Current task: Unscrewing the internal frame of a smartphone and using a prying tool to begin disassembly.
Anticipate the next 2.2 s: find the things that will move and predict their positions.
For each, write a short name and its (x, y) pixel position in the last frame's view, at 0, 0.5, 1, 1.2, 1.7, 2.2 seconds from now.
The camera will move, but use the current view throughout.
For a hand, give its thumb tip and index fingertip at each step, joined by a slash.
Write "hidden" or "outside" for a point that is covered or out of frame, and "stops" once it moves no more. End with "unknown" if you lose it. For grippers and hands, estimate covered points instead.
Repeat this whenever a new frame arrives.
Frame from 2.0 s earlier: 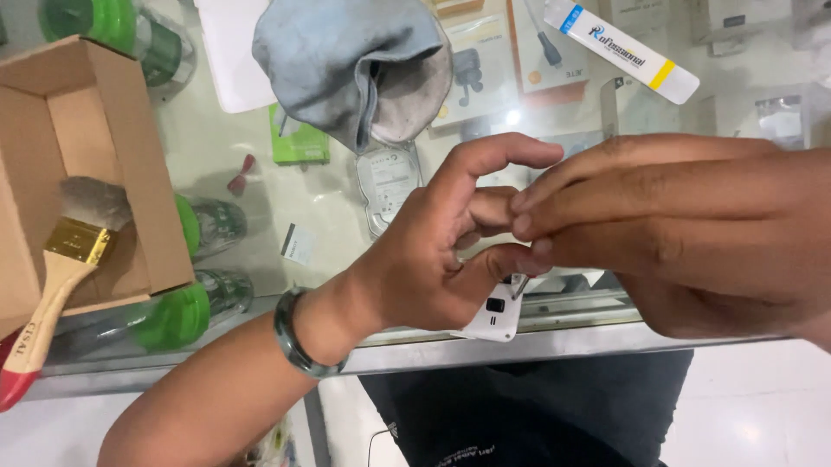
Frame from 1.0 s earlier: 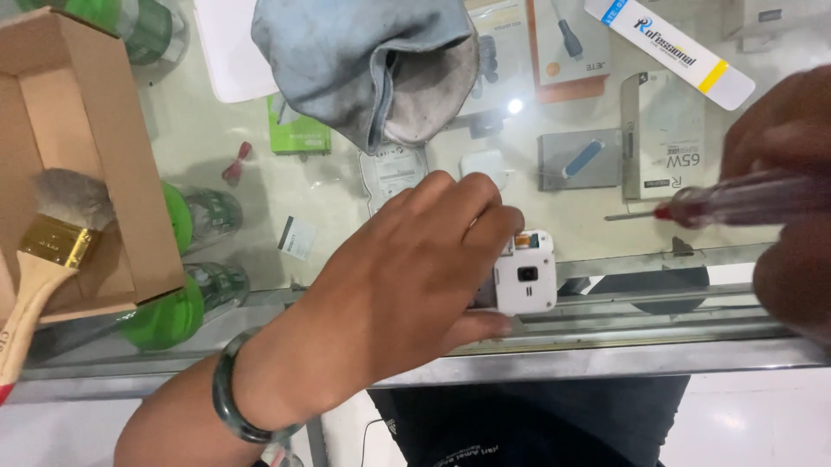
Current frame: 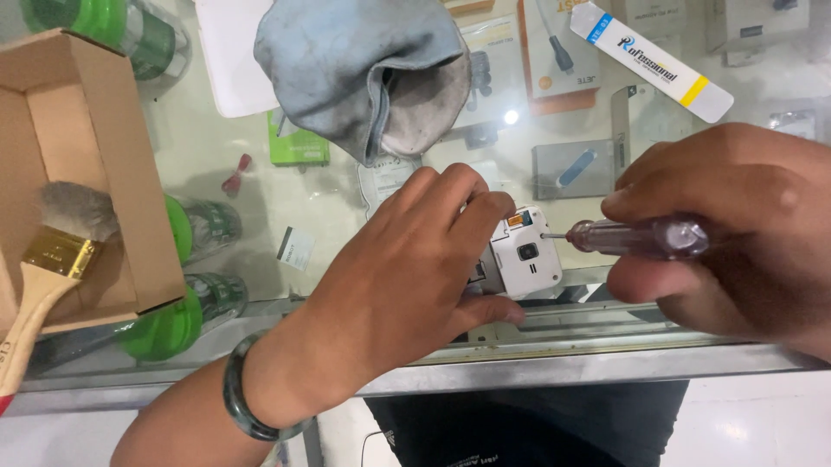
clear-handled screwdriver with red collar: (626, 237) (602, 249) (571, 252) (578, 254) hidden hidden
white smartphone with back cover off: (500, 259) (503, 258) (502, 261) (501, 263) (516, 284) (522, 288)
left hand: (518, 320)/(503, 219) (519, 320)/(506, 219) (516, 319)/(504, 222) (520, 320)/(507, 220) (576, 288)/(595, 177) (564, 256)/(588, 232)
right hand: (630, 297)/(618, 194) (591, 283)/(595, 204) (564, 265)/(575, 225) (583, 266)/(580, 218) (623, 248)/(574, 275) (582, 331)/(561, 235)

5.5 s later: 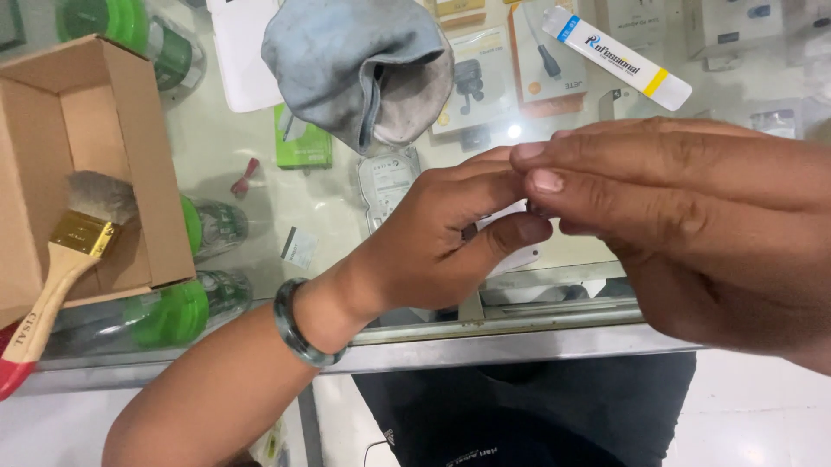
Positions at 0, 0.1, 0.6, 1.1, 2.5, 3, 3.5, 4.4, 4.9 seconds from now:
clear-handled screwdriver with red collar: (535, 209) (535, 209) (536, 211) (540, 208) (562, 196) (552, 203) (544, 206) (548, 211) (563, 212)
white smartphone with back cover off: (493, 233) (494, 233) (492, 229) (490, 225) (485, 217) stops
left hand: (544, 220)/(570, 194) (548, 222)/(568, 207) (550, 231)/(577, 192) (543, 228)/(569, 176) (548, 222)/(557, 182) (545, 224)/(559, 175) (542, 226)/(563, 152) (554, 240)/(550, 159) (548, 235)/(556, 168)
right hand: (581, 197)/(538, 187) (569, 210)/(536, 192) (566, 218)/(553, 196) (596, 219)/(548, 188) (545, 236)/(592, 173) (553, 224)/(575, 184) (576, 230)/(569, 185) (560, 227)/(581, 200) (602, 232)/(572, 237)

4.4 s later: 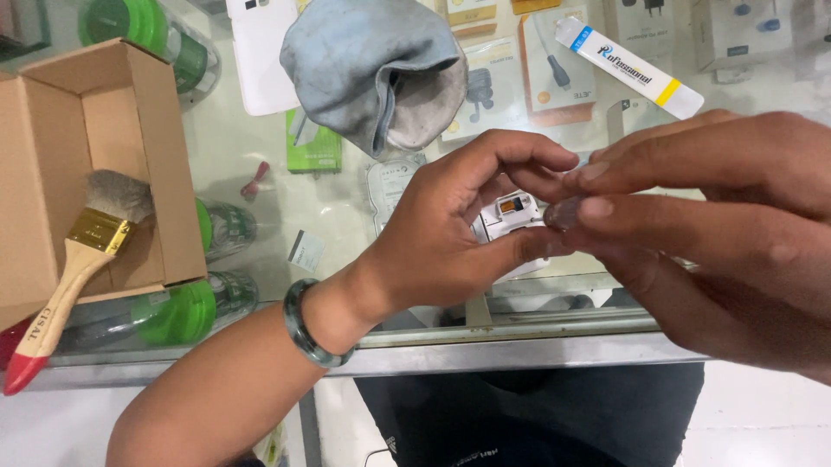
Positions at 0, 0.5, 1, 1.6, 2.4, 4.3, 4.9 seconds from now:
clear-handled screwdriver with red collar: (564, 215) (578, 217) (587, 200) (618, 173) (669, 119) hidden hidden
white smartphone with back cover off: (493, 226) (492, 226) (493, 224) (483, 241) stops
left hand: (568, 245)/(565, 164) (563, 240)/(571, 174) (551, 228)/(562, 144) (525, 194)/(543, 126) (519, 195)/(512, 172) (78, 95)/(101, 96) (91, 99)/(97, 92)
right hand: (575, 231)/(598, 204) (617, 237)/(587, 242) (619, 223)/(646, 167) (600, 182)/(650, 119) (660, 138)/(740, 29) unknown

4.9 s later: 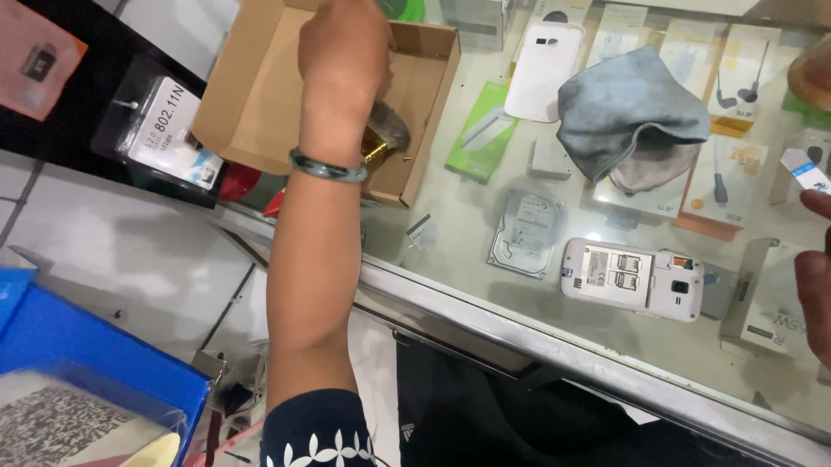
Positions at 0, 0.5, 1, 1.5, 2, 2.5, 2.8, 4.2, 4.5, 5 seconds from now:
clear-handled screwdriver with red collar: hidden outside outside (801, 271) (801, 269) (793, 275) (786, 282) (774, 274) (770, 258) (760, 251)
white smartphone with back cover off: (631, 279) (631, 279) (644, 286) (656, 291) (656, 289) (659, 288) (662, 287) (691, 291) (684, 281) (684, 281)
left hand: (371, 55)/(379, 52) (630, 146)/(589, 153) (668, 331)/(677, 239) (670, 300)/(684, 254) (667, 301)/(678, 260) (667, 300)/(675, 262) (667, 299)/(680, 259) (734, 271)/(749, 252) (733, 273)/(783, 219) (704, 261)/(789, 197)

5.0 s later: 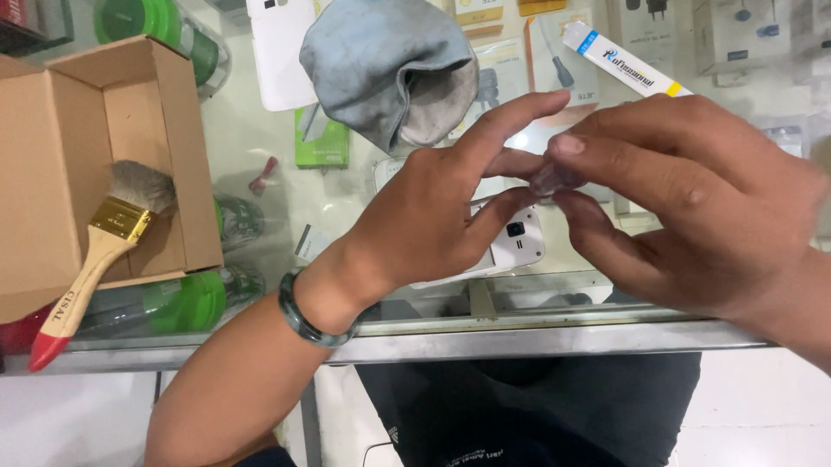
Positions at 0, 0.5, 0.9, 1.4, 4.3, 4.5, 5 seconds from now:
clear-handled screwdriver with red collar: (554, 178) (561, 177) (564, 175) (611, 154) (649, 84) (648, 111) (582, 165)
white smartphone with back cover off: (496, 244) (496, 244) (496, 244) (496, 244) (496, 244) (496, 244) (496, 225)
left hand: (521, 201)/(555, 104) (529, 197)/(560, 107) (530, 198)/(559, 107) (510, 189)/(530, 101) (226, 77)/(213, 50) (441, 170)/(447, 155) (495, 240)/(489, 192)
right hand: (568, 170)/(572, 150) (540, 193)/(574, 144) (548, 191)/(582, 139) (593, 167)/(658, 99) (656, 104)/(613, 106) (641, 135)/(722, 45) (579, 195)/(607, 119)

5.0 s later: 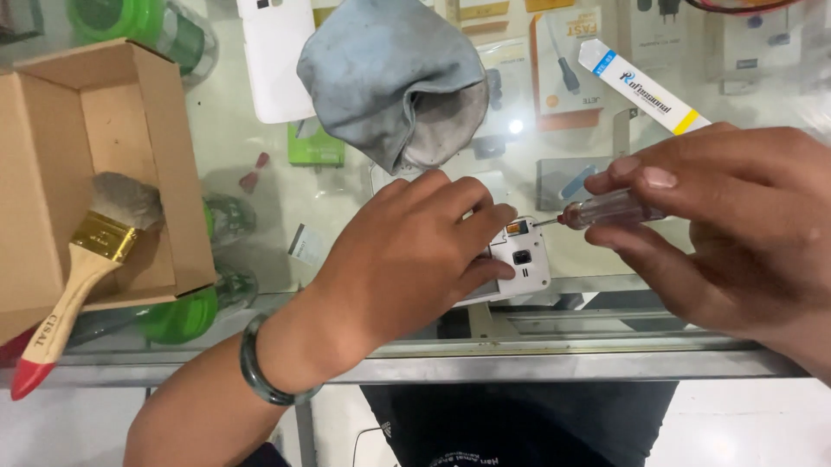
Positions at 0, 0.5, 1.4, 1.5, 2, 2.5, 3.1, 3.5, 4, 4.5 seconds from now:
clear-handled screwdriver with red collar: (604, 211) (583, 223) (632, 220) (615, 239) (579, 275) (571, 285) (578, 298) (569, 292) (577, 290) (565, 295)
white smartphone with back cover off: (506, 258) (503, 260) (509, 260) (509, 260) (511, 264) (512, 267) (511, 269) (513, 277) (502, 285) (509, 287)
left hand: (504, 269)/(499, 221) (502, 269)/(502, 225) (505, 267)/(508, 221) (508, 270)/(511, 228) (509, 287)/(519, 236) (510, 289)/(517, 235) (511, 291)/(519, 238) (523, 294)/(548, 246) (549, 296)/(574, 239) (543, 300)/(583, 217)
right hand: (596, 237)/(637, 173) (594, 242)/(619, 207) (638, 242)/(694, 182) (621, 251)/(659, 202) (591, 295)/(601, 251) (592, 311)/(589, 286) (574, 344)/(602, 302) (620, 310)/(569, 293) (581, 338)/(579, 282) (608, 308)/(594, 323)

